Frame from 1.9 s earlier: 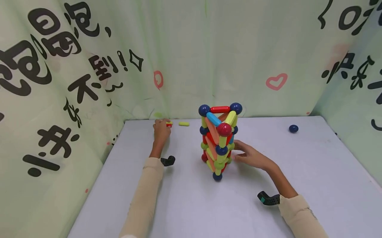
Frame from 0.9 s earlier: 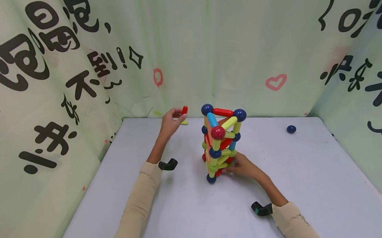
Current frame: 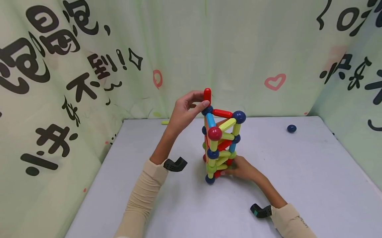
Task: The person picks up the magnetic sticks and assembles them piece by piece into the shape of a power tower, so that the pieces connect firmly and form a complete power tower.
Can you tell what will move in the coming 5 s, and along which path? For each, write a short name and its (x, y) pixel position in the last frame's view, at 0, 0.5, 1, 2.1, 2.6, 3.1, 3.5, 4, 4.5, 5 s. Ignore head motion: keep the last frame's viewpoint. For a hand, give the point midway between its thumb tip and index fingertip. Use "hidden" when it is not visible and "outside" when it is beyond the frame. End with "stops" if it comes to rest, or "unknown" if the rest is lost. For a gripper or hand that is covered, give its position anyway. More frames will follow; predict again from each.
red magnetic stick: (207, 97) (207, 97) (208, 98) (211, 91) (214, 89) (220, 88) (222, 97) stops
yellow-green magnetic stick: (184, 123) (184, 123) (185, 129) (202, 110) (201, 106) (198, 102) (189, 99) stops
yellow-green magnetic stick: (166, 122) (166, 122) (166, 122) (166, 122) (166, 122) (166, 122) (166, 118) (165, 113) (201, 117) (203, 117)
colorful magnetic stick tower: (220, 143) (220, 144) (221, 145) (215, 139) (215, 136) (213, 135) (205, 141) stops
left hand: (211, 99) (193, 119) (190, 128) (207, 108) (187, 105) (176, 124) (174, 128) (173, 110) (207, 113) (206, 116)
right hand: (225, 162) (226, 164) (224, 167) (221, 165) (221, 162) (223, 167) (209, 175) (206, 177) stops

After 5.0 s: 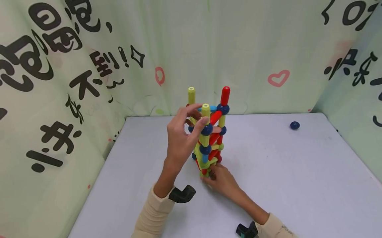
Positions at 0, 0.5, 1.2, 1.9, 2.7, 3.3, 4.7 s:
red magnetic stick: (226, 96) (226, 96) (226, 96) (226, 96) (226, 96) (223, 97) (216, 102)
yellow-green magnetic stick: (192, 95) (192, 95) (192, 95) (192, 95) (192, 95) (193, 98) (197, 102)
dark blue magnetic ball: (294, 125) (294, 125) (294, 125) (275, 117) (228, 82) (223, 83) (208, 94)
left hand: (209, 113) (197, 117) (201, 119) (204, 119) (203, 120) (196, 100) (201, 105)
right hand: (208, 174) (243, 149) (293, 123) (275, 114) (234, 81) (227, 97) (213, 113)

